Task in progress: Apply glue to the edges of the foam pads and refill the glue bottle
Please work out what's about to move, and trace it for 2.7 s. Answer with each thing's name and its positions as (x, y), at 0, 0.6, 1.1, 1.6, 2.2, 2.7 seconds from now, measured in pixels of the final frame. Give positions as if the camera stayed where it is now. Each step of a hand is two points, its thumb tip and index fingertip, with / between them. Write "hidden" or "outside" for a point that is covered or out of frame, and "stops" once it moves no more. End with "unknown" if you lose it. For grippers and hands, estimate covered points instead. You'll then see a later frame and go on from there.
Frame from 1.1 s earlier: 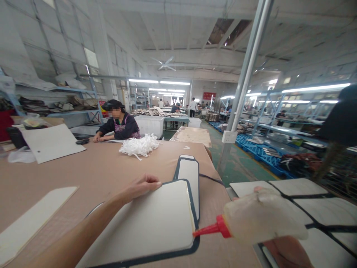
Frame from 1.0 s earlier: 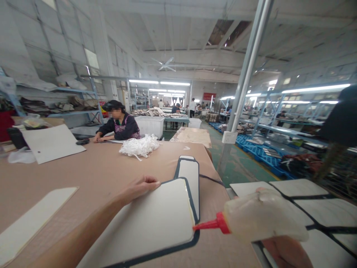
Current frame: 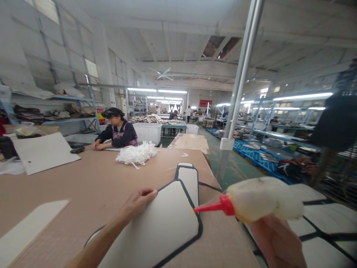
translucent glue bottle with red nozzle: (258, 199) (246, 197) (250, 208) (255, 220) (246, 206) (231, 191)
white foam pad with dark border: (155, 229) (147, 245) (146, 244) (144, 242) (156, 223) (167, 221)
left hand: (160, 191)/(156, 200) (163, 197)/(151, 204) (165, 194)/(152, 203) (160, 193)/(153, 202) (158, 193)/(155, 200) (157, 204)/(160, 208)
right hand: (258, 205)/(257, 181) (250, 207)/(247, 176) unknown

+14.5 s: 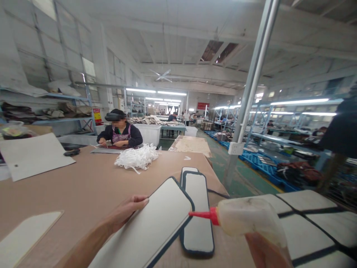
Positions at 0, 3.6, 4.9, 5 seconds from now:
translucent glue bottle with red nozzle: hidden (241, 217) (227, 221) (242, 200)
white foam pad with dark border: (148, 229) (149, 226) (148, 225) (151, 221)
left hand: (151, 203)/(157, 204) (156, 186)/(153, 195) (155, 186)/(152, 195) (155, 192)/(153, 200)

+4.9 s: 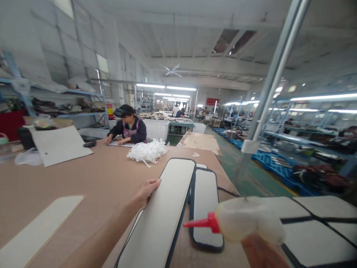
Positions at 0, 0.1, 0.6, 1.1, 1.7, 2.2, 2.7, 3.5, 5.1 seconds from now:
translucent glue bottle with red nozzle: (244, 220) (263, 199) (272, 193) (253, 200) (280, 198) (290, 240) outside (262, 209) (245, 212)
white foam pad with dark border: (162, 214) (165, 211) (171, 211) (174, 212) (193, 220) (203, 232) (214, 252) hidden (205, 217)
left hand: (168, 179)/(164, 187) (169, 185)/(166, 192) (164, 190)/(167, 193) (173, 188)/(170, 195) (188, 198)/(183, 203) (196, 202)/(191, 207) (209, 208)/(201, 212) unknown
right hand: (247, 229)/(244, 208) (266, 206)/(273, 185) (275, 200)/(282, 176) (256, 212)/(259, 189) (287, 204)/(290, 187) (303, 254)/(293, 221) outside/(319, 246) (269, 214)/(271, 199) (248, 224)/(257, 206)

